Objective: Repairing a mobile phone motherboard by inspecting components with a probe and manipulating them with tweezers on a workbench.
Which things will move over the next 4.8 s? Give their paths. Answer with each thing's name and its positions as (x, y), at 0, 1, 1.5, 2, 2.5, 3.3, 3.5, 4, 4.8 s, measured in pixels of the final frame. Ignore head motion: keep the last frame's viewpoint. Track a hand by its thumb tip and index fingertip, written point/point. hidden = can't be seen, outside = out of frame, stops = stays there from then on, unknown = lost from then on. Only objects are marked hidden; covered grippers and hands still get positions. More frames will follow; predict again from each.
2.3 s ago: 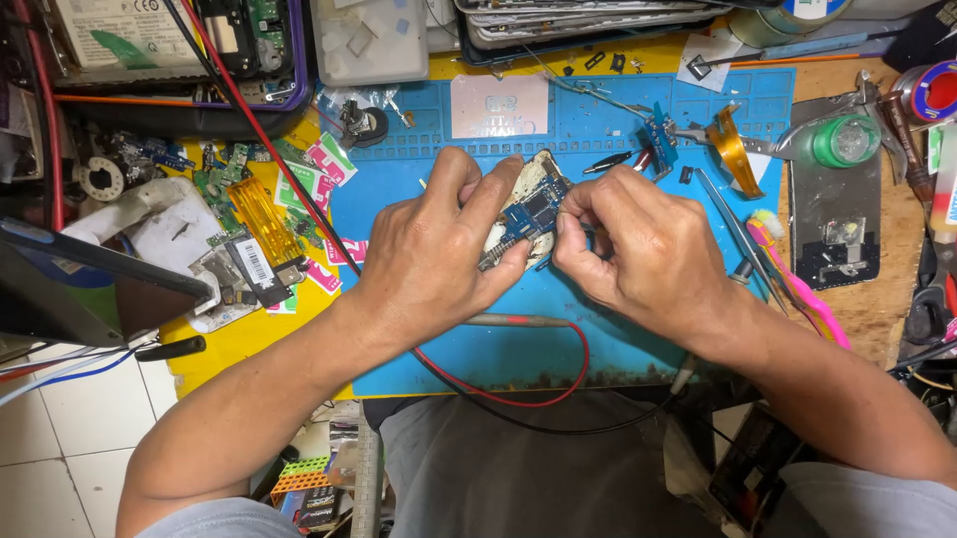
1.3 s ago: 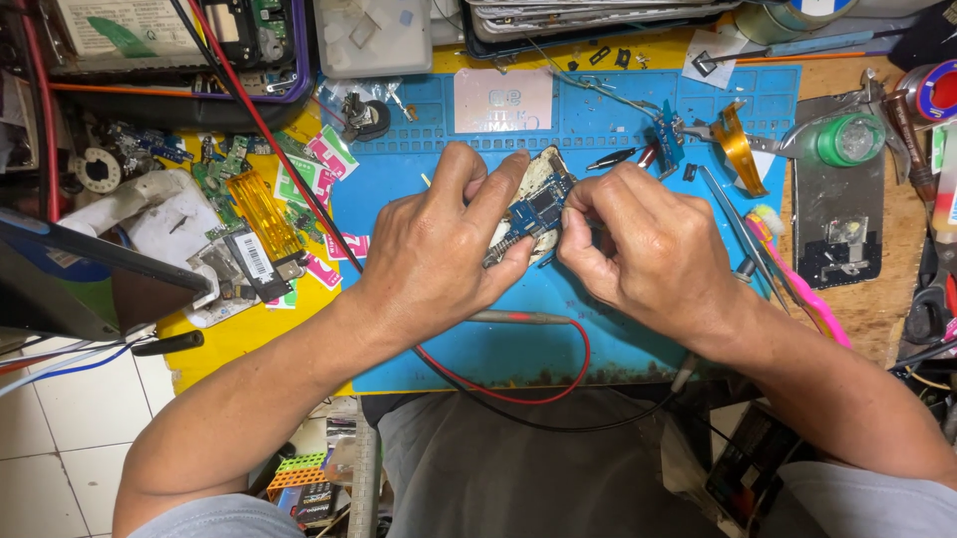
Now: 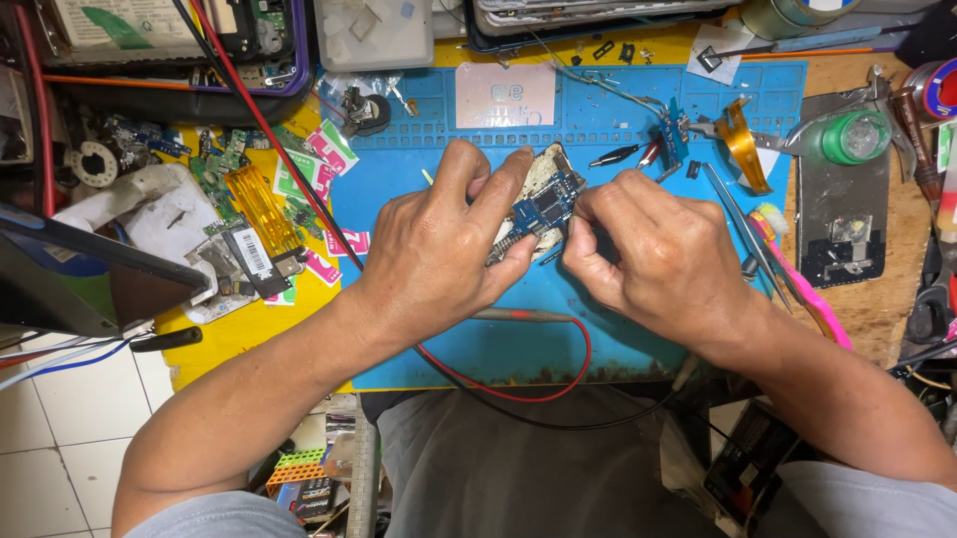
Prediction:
right hand: (583, 211)/(590, 220) (575, 204)/(568, 197) (577, 201)/(571, 198) (578, 202)/(570, 198) (577, 207)/(569, 200) (581, 206)/(584, 210) (584, 206)/(586, 207) (582, 200)/(585, 205) (577, 206)/(580, 201)

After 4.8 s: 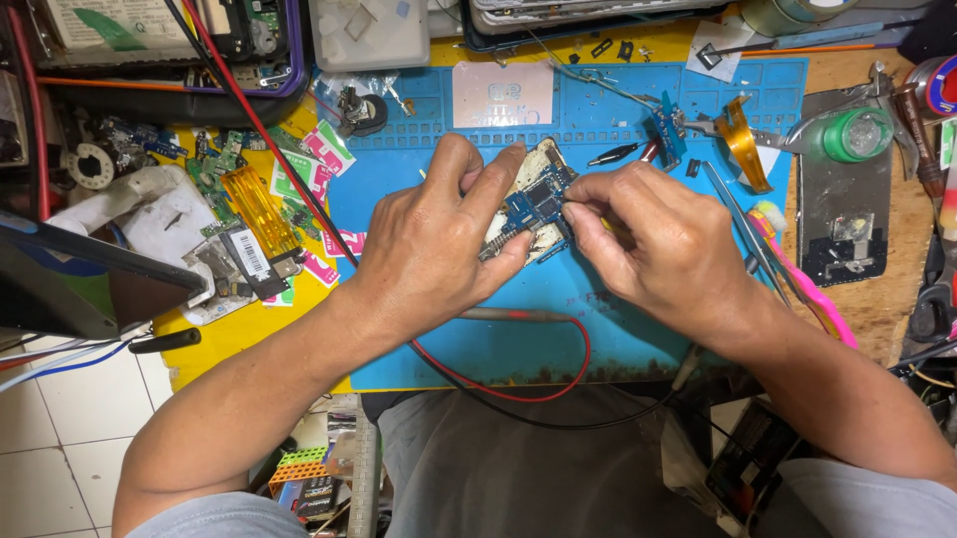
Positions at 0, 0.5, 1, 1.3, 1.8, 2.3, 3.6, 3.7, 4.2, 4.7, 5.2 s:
right hand: (575, 206)/(578, 200) (574, 208)/(567, 201) (572, 211)/(567, 202) (573, 213)/(568, 201) (575, 218)/(568, 205) (578, 213)/(575, 212) (582, 208)/(579, 187) (576, 211)/(569, 193) (566, 213)/(563, 194) (563, 208)/(556, 184) (566, 206)/(555, 183)

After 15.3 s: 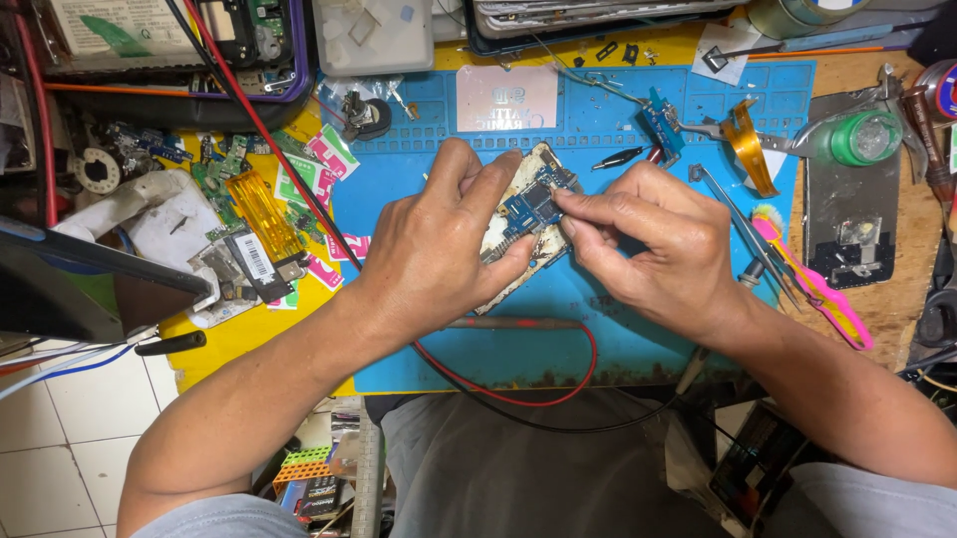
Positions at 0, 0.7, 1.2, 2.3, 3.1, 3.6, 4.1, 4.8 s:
thin yellow-handled tool: hidden (622, 276) (638, 241) hidden hidden hidden hidden hidden
right hand: (568, 214)/(560, 196) (577, 213)/(579, 187) (614, 207)/(589, 179) (571, 206)/(569, 198) stops

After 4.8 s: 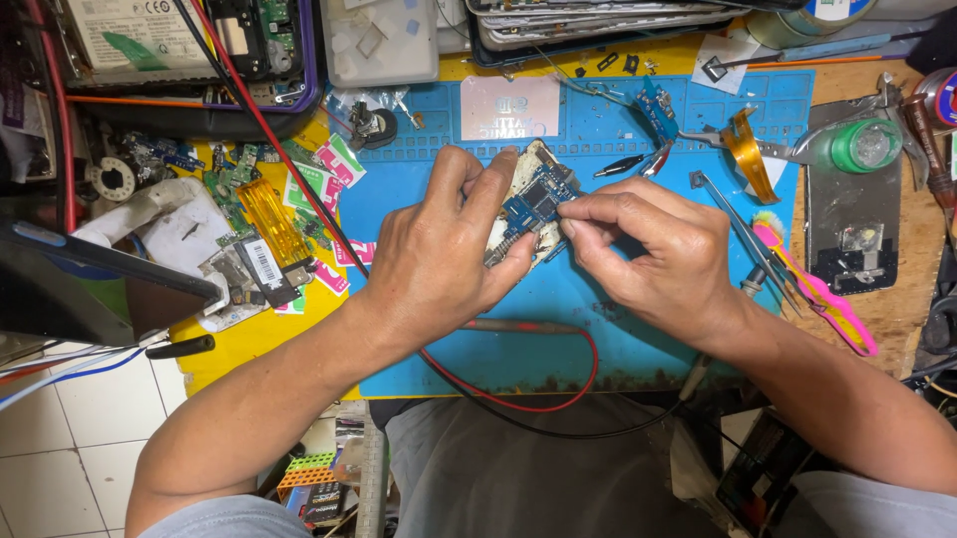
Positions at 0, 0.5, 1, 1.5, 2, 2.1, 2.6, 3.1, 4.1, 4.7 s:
right hand: (569, 216)/(566, 211) (578, 209)/(578, 211) stops

